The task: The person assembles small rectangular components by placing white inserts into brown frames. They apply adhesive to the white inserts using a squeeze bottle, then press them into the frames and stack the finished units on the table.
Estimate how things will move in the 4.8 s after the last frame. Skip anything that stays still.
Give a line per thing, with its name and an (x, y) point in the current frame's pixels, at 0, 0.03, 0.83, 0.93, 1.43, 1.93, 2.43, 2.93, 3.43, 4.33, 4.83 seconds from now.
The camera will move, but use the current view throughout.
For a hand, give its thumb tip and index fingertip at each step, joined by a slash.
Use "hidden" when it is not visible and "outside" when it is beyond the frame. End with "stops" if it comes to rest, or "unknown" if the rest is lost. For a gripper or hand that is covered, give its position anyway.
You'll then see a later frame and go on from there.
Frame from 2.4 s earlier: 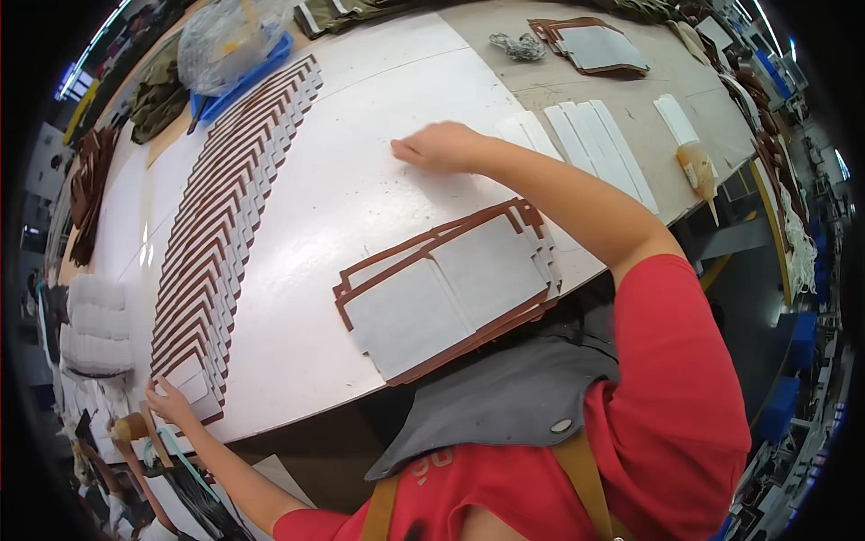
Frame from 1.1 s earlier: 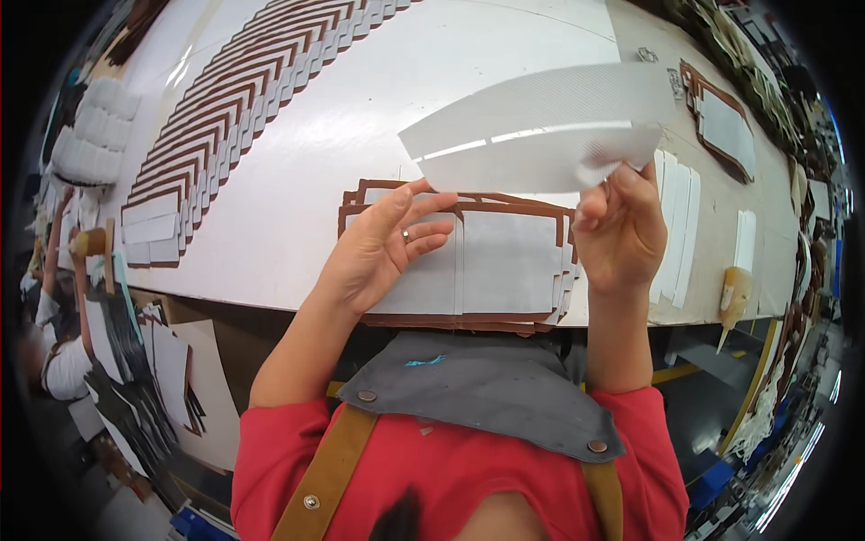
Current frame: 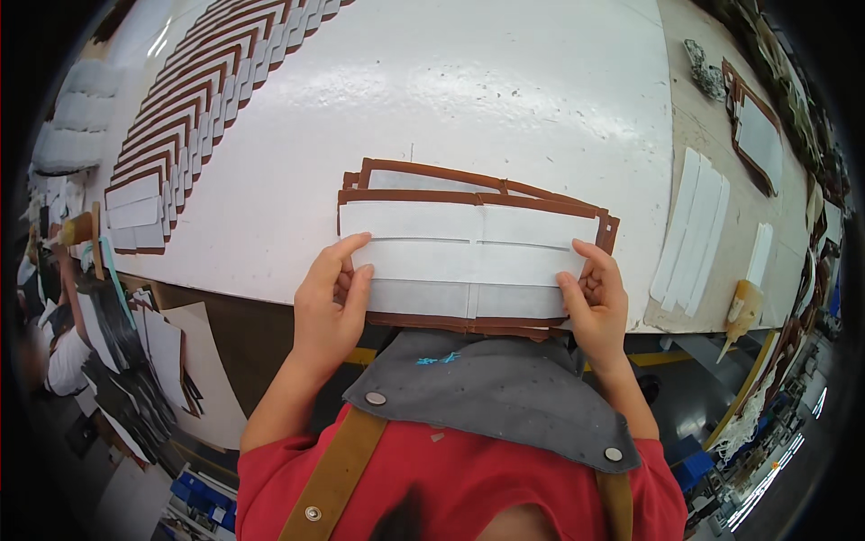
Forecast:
white slotted insert strip: (472, 243) (471, 243) (481, 247) (476, 247) (469, 248) (473, 243) (474, 242) (474, 241) (472, 243) (414, 218) (240, 204)
brown-edged panel with grey lining: (472, 261) (472, 261) (472, 261) (472, 261) (472, 261) (472, 261) (472, 261) (473, 261) (469, 263) (413, 242) (240, 227)
left hand: (366, 271)/(364, 242) (365, 271)/(365, 238) (374, 269)/(377, 231) (368, 270)/(371, 232) (361, 271)/(366, 231) (398, 265)/(402, 240) (448, 272)/(464, 251) (428, 259)/(432, 230) (355, 233)/(330, 185) (287, 214)/(275, 178) (175, 232)/(158, 217)
right hand: (560, 279)/(573, 242) (559, 279)/(570, 243) (561, 282)/(568, 246) (563, 280)/(569, 246) (561, 277)/(567, 236) (551, 226)/(552, 206) (498, 211)/(496, 194) (498, 209)/(504, 202) (504, 214)/(517, 205) (548, 203)/(556, 212) (326, 150)/(341, 158)

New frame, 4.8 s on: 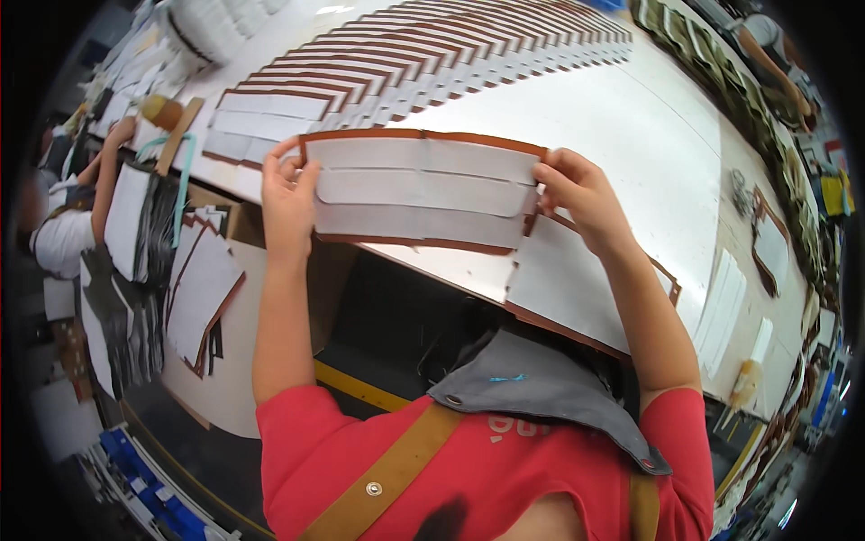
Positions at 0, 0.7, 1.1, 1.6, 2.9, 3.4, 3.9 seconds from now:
white slotted insert strip: (422, 172) (251, 128) (255, 127) (245, 131) stops
brown-edged panel with grey lining: (420, 189) (248, 141) (252, 140) (237, 146) (240, 140) stops
white slotted insert strip: (714, 311) (714, 311) (714, 311) hidden (709, 309) (704, 312) (778, 212)
left hand: (316, 163)/(301, 140) (206, 113)/(198, 101) (214, 114)/(207, 102) (194, 122)/(185, 108) (307, 128)/(308, 116) (307, 123)/(300, 109) (564, 206)/(574, 181)
right hand: (535, 167)/(537, 178) (317, 121)/(317, 140) (313, 122)/(317, 140) (694, 167)/(687, 172) (717, 258)/(719, 261) (716, 254)/(720, 260) (792, 231)/(787, 224)

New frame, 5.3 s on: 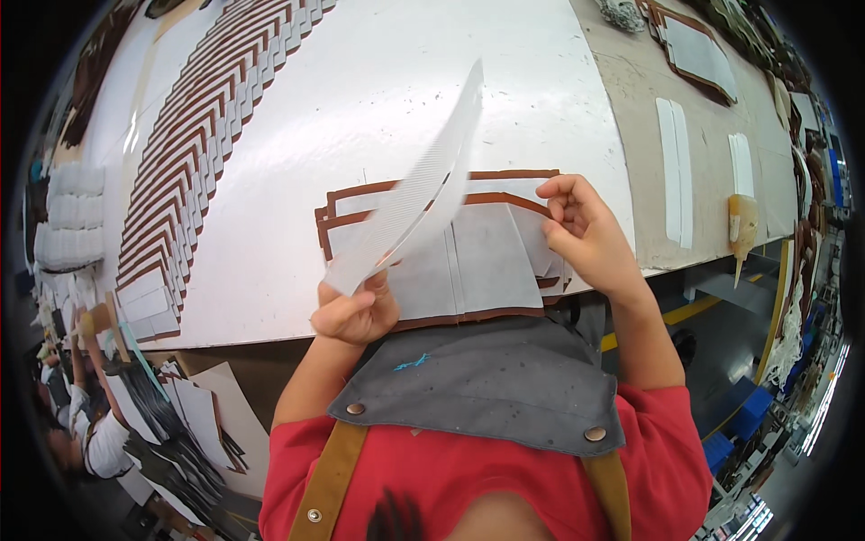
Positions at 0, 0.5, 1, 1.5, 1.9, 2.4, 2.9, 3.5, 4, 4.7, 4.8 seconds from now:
white slotted insert strip: (424, 193) (458, 235) (462, 250) (432, 214) (431, 208) (447, 260) (457, 252) (455, 251) (461, 250) (453, 251) (454, 251)
left hand: (382, 265)/(361, 286) (381, 267)/(356, 281) (350, 257)/(323, 267) (325, 241)/(288, 242) (313, 255)/(282, 254) (351, 306)/(339, 295) (358, 294)/(363, 267) (359, 291)/(365, 260) (361, 290)/(365, 257) stops
right hand: (549, 230)/(537, 193) (554, 210)/(554, 204) (600, 247)/(583, 190) (572, 259)/(558, 211) (568, 230)/(557, 216) (559, 258)/(559, 258) (553, 267)/(564, 269) (553, 264)/(568, 269) (556, 263)/(570, 270) (550, 260)/(547, 223) (551, 259)/(547, 223)

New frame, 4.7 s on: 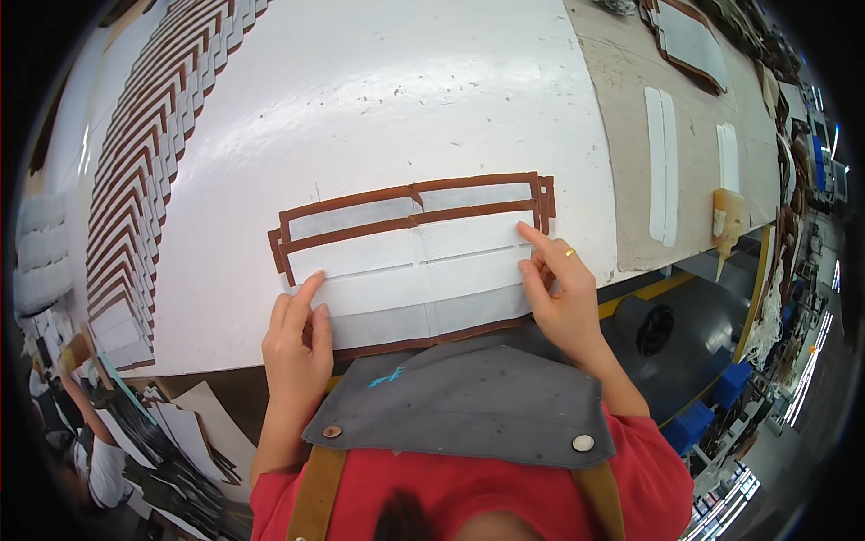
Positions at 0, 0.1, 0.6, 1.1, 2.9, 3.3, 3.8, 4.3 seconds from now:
white slotted insert strip: (420, 264) (422, 264) (418, 267) (419, 267) (113, 351) (116, 339) stops
brown-edged panel with grey lining: (424, 281) (424, 281) (424, 281) (424, 281) (124, 347) stops
left hand: (321, 311)/(321, 274) (320, 311)/(320, 273) (327, 300)/(329, 276) (410, 294)/(416, 270) (101, 353)/(94, 350) (104, 342)/(97, 339) stops
right hand: (526, 266)/(523, 228) (527, 265)/(523, 227) (523, 249)/(524, 217) (451, 254)/(436, 241) (132, 308)/(143, 306) (150, 301)/(137, 302) (159, 294)/(144, 296) (158, 299)/(142, 300)

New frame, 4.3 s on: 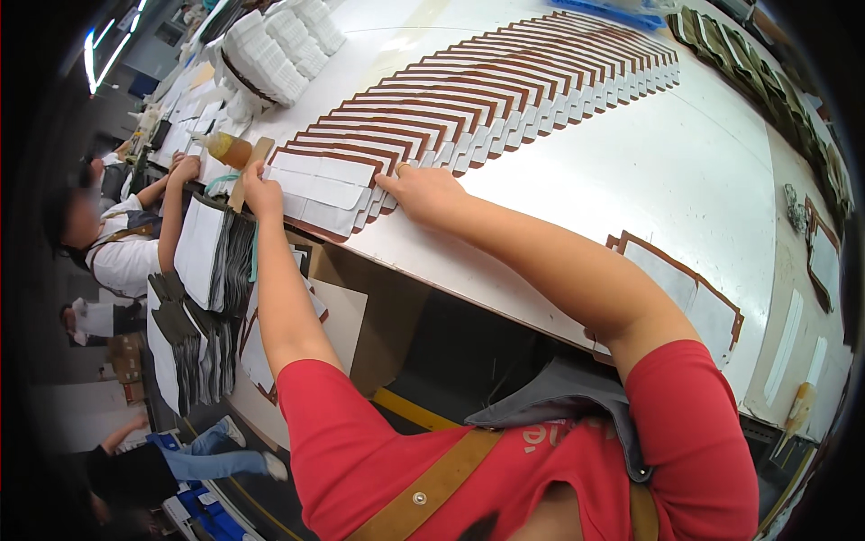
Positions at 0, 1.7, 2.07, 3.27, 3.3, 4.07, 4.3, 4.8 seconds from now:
brown-edged panel with grey lining: (314, 191) (295, 192) stops
left hand: (264, 178)/(261, 161) (397, 134)/(412, 116) (418, 116)/(425, 108) (470, 75)/(470, 71) (473, 73)/(474, 69) (497, 60)/(492, 57) (499, 53)/(494, 52) (509, 47)/(513, 43)
right hand: (406, 193)/(381, 180) (753, 312)/(751, 293) (754, 316)/(753, 296) (752, 328)/(751, 311) (751, 327)/(749, 311) (745, 325)/(743, 313) stops

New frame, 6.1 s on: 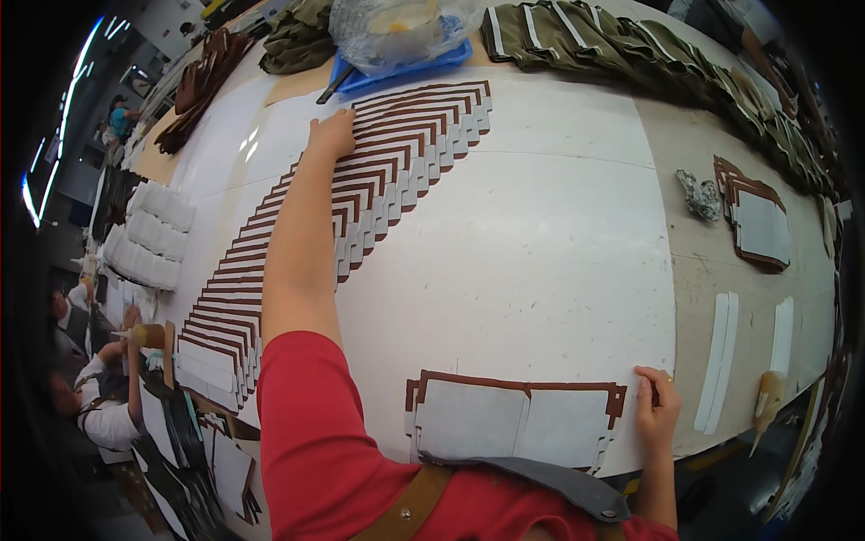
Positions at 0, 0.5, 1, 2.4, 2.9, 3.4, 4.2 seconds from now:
white slotted insert strip: (719, 362) (719, 362) (719, 362) (600, 354) (518, 423) (517, 405) (524, 406)
left hand: (342, 133)/(349, 118) (346, 117)/(340, 105) (512, 224)/(526, 214) (480, 374)/(482, 358) (439, 454)/(419, 450) (435, 427)/(437, 406) (439, 426)/(442, 398)
right hand: (646, 379)/(640, 372) (640, 377)/(638, 367) (661, 377)/(660, 374) (640, 373)/(644, 350) (604, 440)/(636, 403) (591, 434)/(592, 415) (593, 432)/(592, 413)

